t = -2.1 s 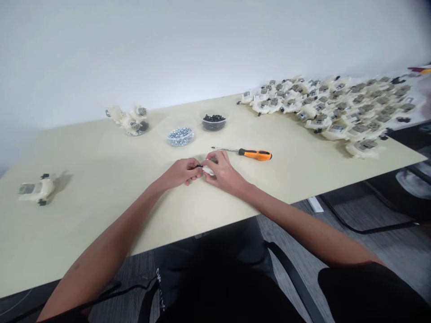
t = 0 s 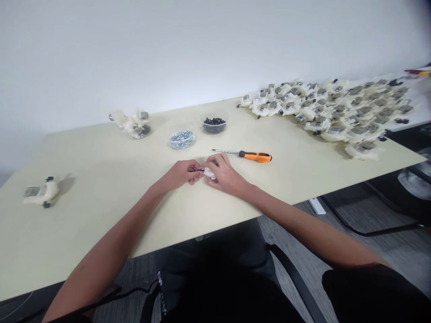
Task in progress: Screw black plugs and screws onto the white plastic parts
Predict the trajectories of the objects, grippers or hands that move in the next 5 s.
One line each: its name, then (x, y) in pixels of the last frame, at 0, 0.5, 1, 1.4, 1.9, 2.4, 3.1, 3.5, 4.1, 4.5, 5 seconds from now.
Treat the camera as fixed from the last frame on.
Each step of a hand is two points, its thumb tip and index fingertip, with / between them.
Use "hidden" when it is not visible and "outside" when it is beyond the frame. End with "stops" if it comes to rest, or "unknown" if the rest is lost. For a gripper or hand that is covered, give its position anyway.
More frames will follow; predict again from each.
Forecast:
orange and black screwdriver: (249, 155) (249, 155) (249, 155) (249, 153) (226, 111) (218, 125) (216, 128) (208, 125) (207, 124) (207, 126) (239, 130)
white plastic part: (210, 172) (212, 169) (214, 167) (216, 168) (215, 169) (216, 169) (216, 169) (216, 167) (215, 166) (214, 171) (205, 164)
small black plug: (201, 170) (203, 168) (201, 167) (202, 168) (201, 169) (201, 168) (201, 169) (200, 169) (199, 168) (199, 170) (193, 155)
left hand: (204, 174)/(201, 175) (208, 171)/(204, 171) (206, 170)/(202, 170) (206, 170)/(201, 171) (206, 171)/(200, 171) (206, 172)/(201, 171) (206, 172)/(200, 171) (205, 172)/(199, 171) (204, 172)/(198, 171) (205, 174)/(198, 171) (196, 159)/(192, 160)
right hand: (210, 176)/(201, 168) (210, 174)/(205, 165) (219, 166)/(217, 144) (259, 156)/(258, 150) (236, 64)/(232, 79) (220, 86)/(216, 97) (225, 87)/(217, 100) (211, 93)/(213, 97) (217, 86)/(207, 96) (213, 94)/(214, 103) (257, 120)/(260, 113)

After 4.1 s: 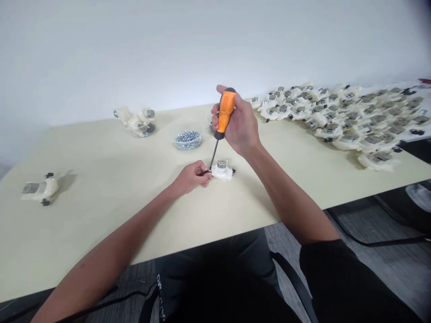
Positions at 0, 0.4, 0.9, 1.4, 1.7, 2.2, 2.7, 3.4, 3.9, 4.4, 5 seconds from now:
orange and black screwdriver: (222, 127) (221, 129) (254, 134) (251, 164) (253, 161) (253, 161) (254, 156) (251, 165) (253, 158) (254, 162) (257, 168)
white plastic part: (222, 170) (222, 176) (213, 168) (208, 171) (208, 170) (207, 171) (207, 171) (207, 171) (208, 174) (206, 172) (209, 176)
small black plug: (206, 171) (206, 174) (201, 158) (200, 159) (202, 159) (201, 159) (200, 159) (200, 160) (200, 161) (198, 161) (202, 163)
left hand: (211, 176)/(205, 174) (212, 178)/(205, 174) (205, 163)/(200, 163) (209, 162)/(208, 162) (209, 164)/(209, 163) (209, 166)/(209, 164) (209, 170)/(207, 164) (209, 171)/(208, 165) (210, 172)/(208, 166) (208, 173)/(206, 166) (209, 176)/(209, 168)
right hand: (236, 87)/(222, 97) (230, 95)/(229, 104) (274, 125)/(277, 118) (261, 169)/(256, 162) (262, 161)/(266, 171) (261, 161)/(266, 167) (262, 155)/(265, 159) (258, 162)/(263, 171) (260, 155)/(270, 165) (263, 166)/(261, 166) (270, 174)/(264, 166)

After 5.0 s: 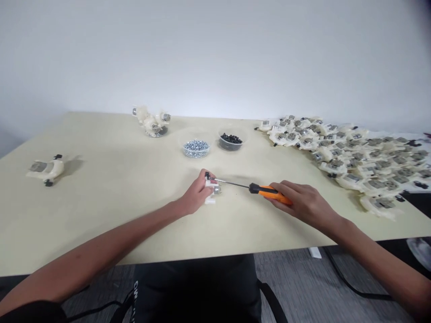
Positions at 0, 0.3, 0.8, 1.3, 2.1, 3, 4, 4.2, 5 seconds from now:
orange and black screwdriver: (260, 190) (263, 190) (260, 190) (257, 180) (254, 181) (258, 192) (255, 189) (255, 183) (254, 185)
left hand: (212, 189)/(213, 181) (212, 194)/(215, 184) (212, 187)/(212, 180) (212, 183)/(211, 176) (209, 177)/(209, 172) (209, 181)/(211, 181) stops
right hand: (272, 199)/(267, 190) (270, 195)/(277, 205) (270, 201)/(262, 189) (261, 186)/(267, 180) (262, 188)/(266, 181) (267, 200)/(267, 192) (268, 199)/(264, 188) (263, 190)/(265, 183) (264, 193)/(263, 183)

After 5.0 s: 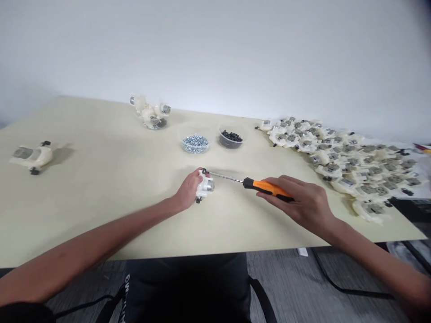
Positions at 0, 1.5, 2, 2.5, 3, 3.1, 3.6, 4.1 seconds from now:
orange and black screwdriver: (255, 185) (253, 185) (265, 180) stops
white plastic part: (205, 185) (207, 182) (209, 175) (216, 174) (215, 173) (215, 172) (216, 173) (220, 165)
small black plug: (203, 170) (204, 166) (206, 161) (210, 162) (208, 162) (207, 162) (209, 161) hidden
left hand: (206, 177)/(208, 178) (208, 177)/(210, 174) (211, 172)/(213, 166) (215, 168)/(214, 162) (214, 170)/(208, 165) (213, 169)/(206, 164) (214, 165)/(209, 162) (212, 164)/(209, 150)
right hand: (265, 193)/(264, 183) (255, 190)/(256, 193) (268, 185)/(270, 182) (220, 181)/(215, 163) (218, 180)/(219, 164) (217, 178)/(218, 163) (221, 173)/(220, 161) (221, 161)/(215, 156)

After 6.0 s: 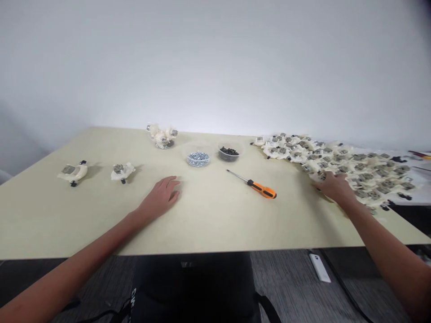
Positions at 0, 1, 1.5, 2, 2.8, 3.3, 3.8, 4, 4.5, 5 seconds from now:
white plastic part: (122, 171) (102, 166) (99, 163) stops
white plastic part: hidden (284, 162) (215, 195) stops
left hand: (178, 192)/(181, 184) (134, 173)/(131, 168) (187, 161)/(189, 158) (205, 160)/(202, 157) (204, 140)/(204, 141) (202, 156)/(202, 155) (210, 171)/(209, 170) stops

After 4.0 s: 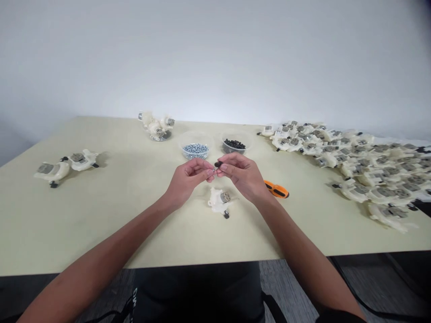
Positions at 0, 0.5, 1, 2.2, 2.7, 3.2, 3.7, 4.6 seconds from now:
orange and black screwdriver: (269, 187) (269, 187) (269, 187) (269, 187) (269, 187) (269, 187) (269, 187) (241, 172)
small black plug: (218, 164) (214, 166) (211, 167) (211, 170) (211, 171) (210, 168) (198, 163) hidden
left hand: (213, 171)/(212, 170) (211, 170)/(209, 169) (211, 170)/(210, 168) (210, 174)/(208, 171) (211, 174)/(209, 171) (211, 172)/(208, 169) (202, 168)/(202, 162) (197, 163)/(197, 163)
right hand: (222, 166)/(221, 161) (217, 169)/(217, 165) (215, 173)/(211, 167) (214, 175)/(214, 172) (215, 175)/(215, 173) (215, 171)/(214, 167) (229, 168)/(228, 165) (245, 178)/(243, 171)

